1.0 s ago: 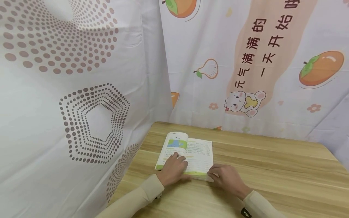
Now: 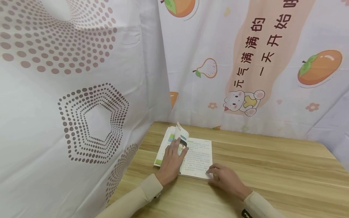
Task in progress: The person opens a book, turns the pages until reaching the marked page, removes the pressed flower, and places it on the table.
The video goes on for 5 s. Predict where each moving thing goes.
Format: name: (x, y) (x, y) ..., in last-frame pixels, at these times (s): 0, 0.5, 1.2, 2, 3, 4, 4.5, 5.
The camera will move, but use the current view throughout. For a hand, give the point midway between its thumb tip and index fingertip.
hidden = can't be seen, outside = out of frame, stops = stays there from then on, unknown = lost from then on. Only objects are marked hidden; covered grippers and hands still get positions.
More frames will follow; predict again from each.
left hand: (182, 155) (180, 167) (181, 169) (185, 170) (179, 160) (183, 166) (189, 173) (185, 163)
right hand: (207, 179) (208, 179) (210, 178) (209, 169) (208, 181) (209, 177) (208, 175) (209, 168)

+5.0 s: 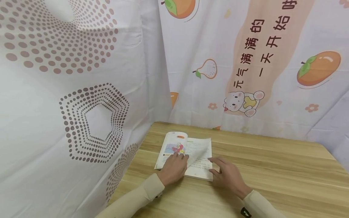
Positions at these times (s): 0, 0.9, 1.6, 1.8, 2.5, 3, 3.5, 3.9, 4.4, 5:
left hand: (184, 163) (182, 164) (181, 166) (181, 167) (188, 172) (183, 157) (180, 158) (177, 162) (178, 163) (180, 165)
right hand: (209, 168) (209, 180) (209, 178) (209, 178) (208, 174) (208, 174) (209, 180) stops

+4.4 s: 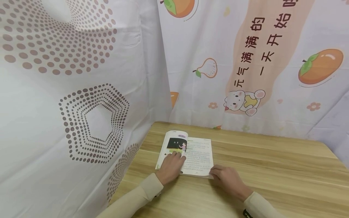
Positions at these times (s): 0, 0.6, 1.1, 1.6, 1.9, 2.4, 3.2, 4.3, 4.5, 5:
left hand: (178, 163) (181, 165) (180, 165) (181, 166) (185, 167) (189, 172) (188, 172) (181, 151) (179, 155) (183, 163)

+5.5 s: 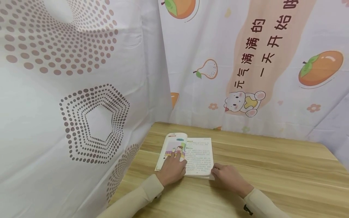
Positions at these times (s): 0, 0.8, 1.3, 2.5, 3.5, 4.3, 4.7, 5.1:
left hand: (182, 168) (185, 166) (178, 152) (181, 164) (188, 173) (183, 153) (180, 157) (180, 161)
right hand: (213, 176) (211, 165) (210, 177) (211, 177) (211, 175) (210, 173) (212, 179) (212, 178)

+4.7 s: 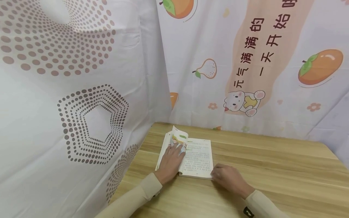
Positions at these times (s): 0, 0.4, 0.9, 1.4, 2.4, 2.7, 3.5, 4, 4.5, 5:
left hand: (179, 157) (179, 160) (181, 163) (184, 166) (185, 163) (182, 153) (177, 157) (176, 160) (184, 164) (189, 171)
right hand: (212, 179) (211, 178) (211, 176) (211, 177) (209, 167) (210, 177) (211, 178) (211, 176) (211, 174) (208, 170)

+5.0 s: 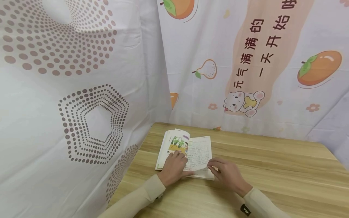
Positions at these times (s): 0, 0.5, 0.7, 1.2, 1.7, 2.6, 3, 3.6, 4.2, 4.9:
left hand: (189, 171) (184, 157) (181, 154) (180, 158) (180, 163) (185, 167) (189, 171) (184, 156) (179, 160) (179, 164)
right hand: (208, 170) (211, 173) (211, 178) (212, 179) (211, 178) (211, 176) (209, 171) (209, 170) (211, 178) (211, 176)

